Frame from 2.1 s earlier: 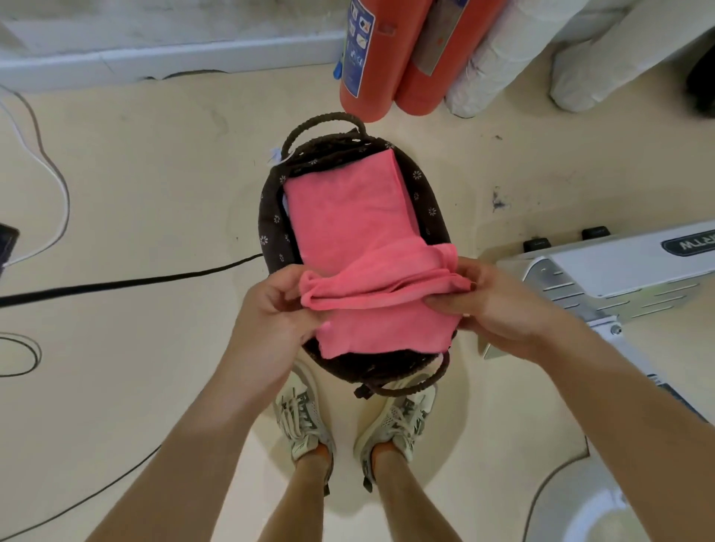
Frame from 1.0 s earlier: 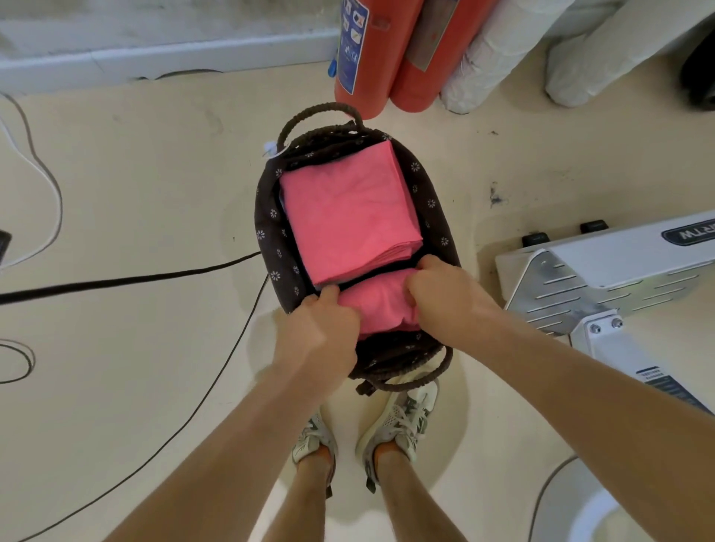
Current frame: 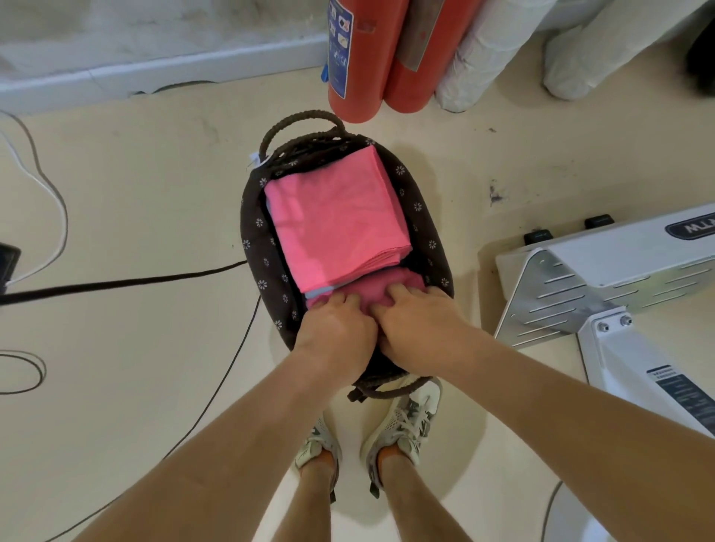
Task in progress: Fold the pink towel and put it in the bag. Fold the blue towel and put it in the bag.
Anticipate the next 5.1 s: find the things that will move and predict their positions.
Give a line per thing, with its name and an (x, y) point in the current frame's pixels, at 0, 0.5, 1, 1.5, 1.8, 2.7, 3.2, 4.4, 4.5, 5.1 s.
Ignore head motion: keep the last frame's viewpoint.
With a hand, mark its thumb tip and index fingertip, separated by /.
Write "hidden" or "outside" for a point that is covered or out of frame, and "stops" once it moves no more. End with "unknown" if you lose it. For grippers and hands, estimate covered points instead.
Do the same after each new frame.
pink towel: (368, 291) (382, 301) (369, 317) stops
left hand: (358, 326)/(362, 325) (362, 335)/(374, 324) outside unknown
right hand: (374, 330)/(371, 311) (454, 341)/(445, 284) outside unknown

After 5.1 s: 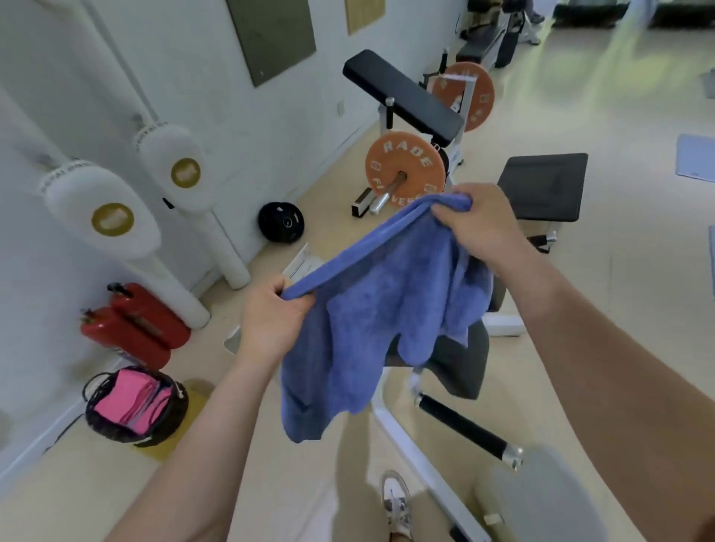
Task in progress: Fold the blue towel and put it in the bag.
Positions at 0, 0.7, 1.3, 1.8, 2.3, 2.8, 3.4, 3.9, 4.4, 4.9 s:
blue towel: (380, 307) (424, 317) (421, 309) (431, 293) (427, 265) (416, 277) (426, 280) (413, 275) (408, 279) (386, 293)
left hand: (309, 293)/(292, 305) (346, 352)/(348, 354) (335, 323)/(335, 304) (324, 270)/(329, 264) (418, 298)/(413, 292) (430, 269)/(426, 255) (421, 273)/(428, 262) (419, 257)/(428, 240) (408, 254)/(413, 243) (310, 251)/(313, 247)
right hand: (435, 203)/(434, 214) (500, 378)/(490, 373) (504, 371)/(508, 361) (536, 322)/(543, 332) (414, 284)/(444, 265) (425, 277)/(419, 253) (444, 261)/(438, 255) (430, 261)/(425, 240) (419, 255)/(421, 234) (478, 308)/(466, 305)

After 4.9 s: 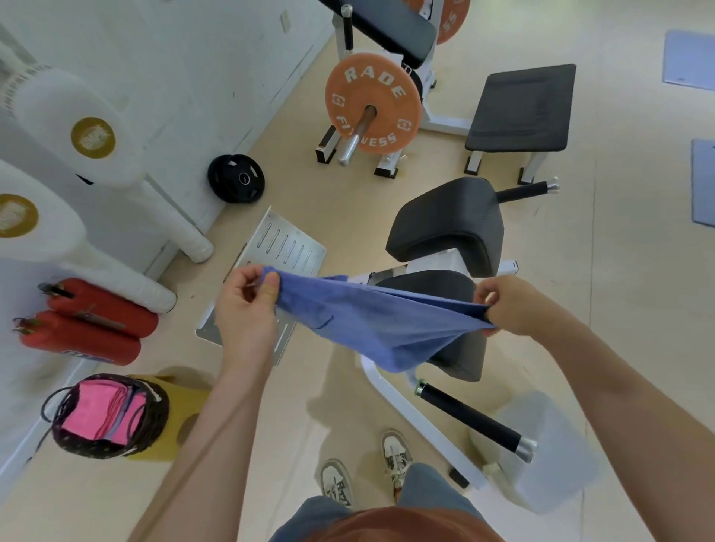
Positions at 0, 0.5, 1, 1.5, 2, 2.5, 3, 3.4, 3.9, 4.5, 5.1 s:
blue towel: (380, 321) (402, 289) (436, 283) (434, 321) (425, 343) (438, 343) (457, 357) (478, 267) (445, 317) (443, 337) (435, 331)
left hand: (270, 273)/(273, 271) (301, 287)/(305, 268) (349, 322)/(351, 310) (356, 353)/(352, 353) (328, 399)/(334, 394) (384, 352)/(396, 348) (470, 307)/(470, 306) (397, 195)/(406, 193) (358, 347)/(365, 340) (365, 318)/(375, 322) (378, 284)/(383, 287)
right hand: (491, 314)/(478, 314) (509, 203)/(481, 198) (540, 346)/(531, 323) (524, 382)/(510, 371) (490, 412)/(497, 418) (514, 417)/(511, 421) (525, 416)/(513, 411) (596, 239)/(581, 232) (540, 388)/(534, 383) (531, 350)/(526, 349) (507, 319)/(503, 318)

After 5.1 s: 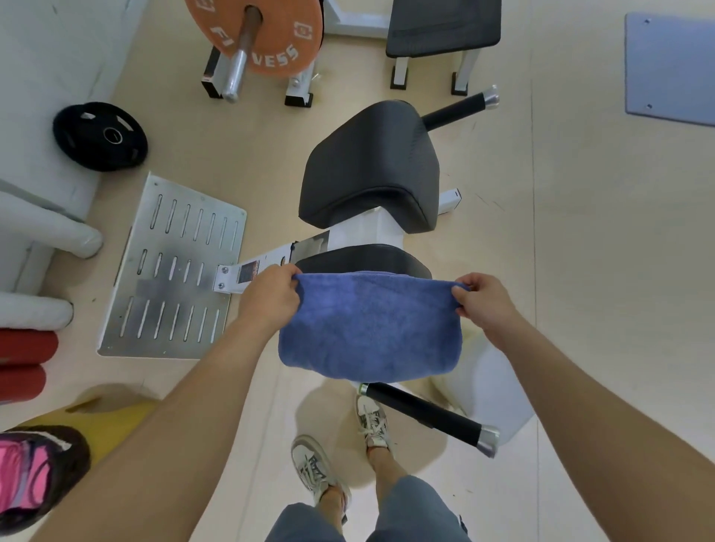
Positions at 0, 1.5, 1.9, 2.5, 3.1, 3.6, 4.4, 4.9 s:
blue towel: (371, 324) (371, 309) (375, 301) (389, 311) (334, 359) (329, 420) (288, 422) (286, 399)
left hand: (289, 277)/(298, 278) (276, 311)/(284, 314) (296, 302)/(298, 310) (302, 385)/(318, 331) (289, 374)/(305, 339) (305, 404)/(303, 399) (257, 354)/(225, 372) (224, 361)/(187, 348)
right hand: (455, 290)/(450, 292) (461, 281)/(460, 293) (455, 288)/(449, 302) (483, 297)/(482, 296) (345, 309)/(340, 266) (315, 336)/(290, 281) (335, 431)/(385, 416) (371, 404)/(395, 355)

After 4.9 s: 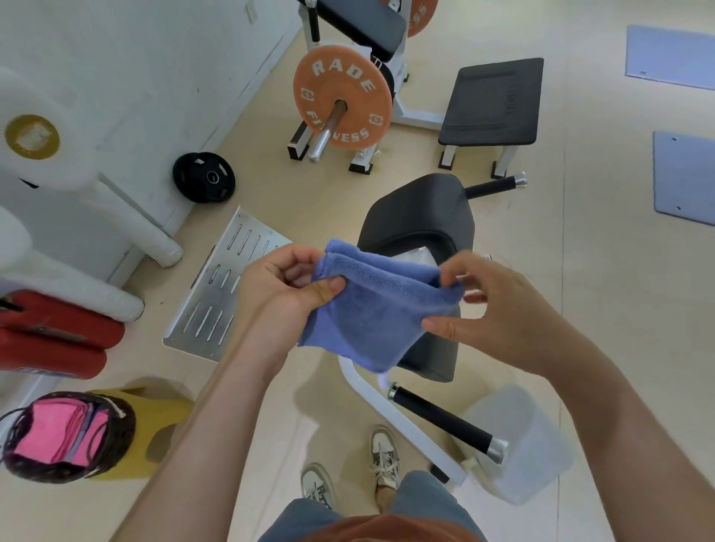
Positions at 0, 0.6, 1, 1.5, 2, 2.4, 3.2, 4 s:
blue towel: (374, 307) (349, 358) (286, 313) (55, 411) outside outside (43, 441) (93, 431)
left hand: (344, 282)/(333, 266) (312, 359)/(318, 338) (204, 328)/(277, 305) outside outside outside (21, 457)/(24, 452) (85, 462)/(82, 454)
right hand: (422, 318)/(438, 295) (334, 301)/(328, 296) (290, 259)/(283, 257) (66, 376)/(55, 362) outside outside (43, 430)/(52, 423) (112, 437)/(100, 427)

